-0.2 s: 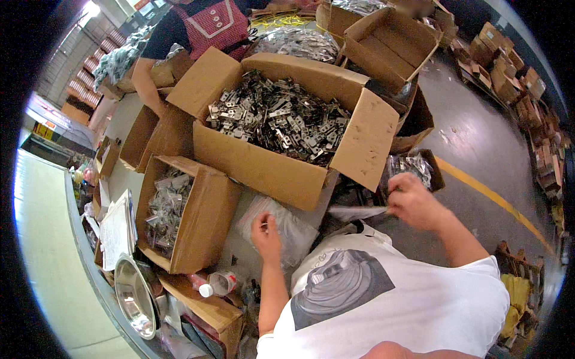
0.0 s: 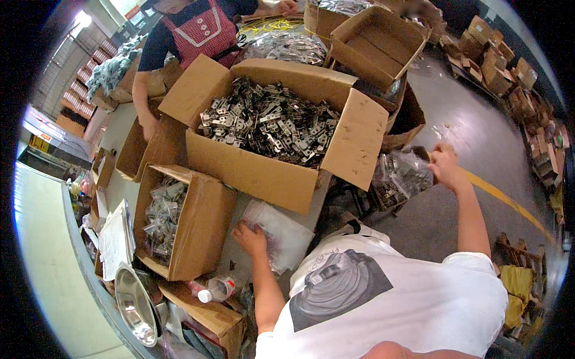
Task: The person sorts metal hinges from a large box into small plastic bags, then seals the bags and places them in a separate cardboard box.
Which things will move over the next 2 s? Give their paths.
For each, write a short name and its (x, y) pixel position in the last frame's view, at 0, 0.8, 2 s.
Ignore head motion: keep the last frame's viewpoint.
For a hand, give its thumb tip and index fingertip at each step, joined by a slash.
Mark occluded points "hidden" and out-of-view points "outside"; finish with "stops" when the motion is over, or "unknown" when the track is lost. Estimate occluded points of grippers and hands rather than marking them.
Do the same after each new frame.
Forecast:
empty clear zip bag with red strip: (280, 235) (280, 235) (276, 251)
left hand: (256, 225)/(245, 219) (244, 231)/(242, 233) (291, 240)/(294, 247)
right hand: (432, 168)/(435, 163) (364, 226)/(365, 216) (289, 237)/(284, 233)

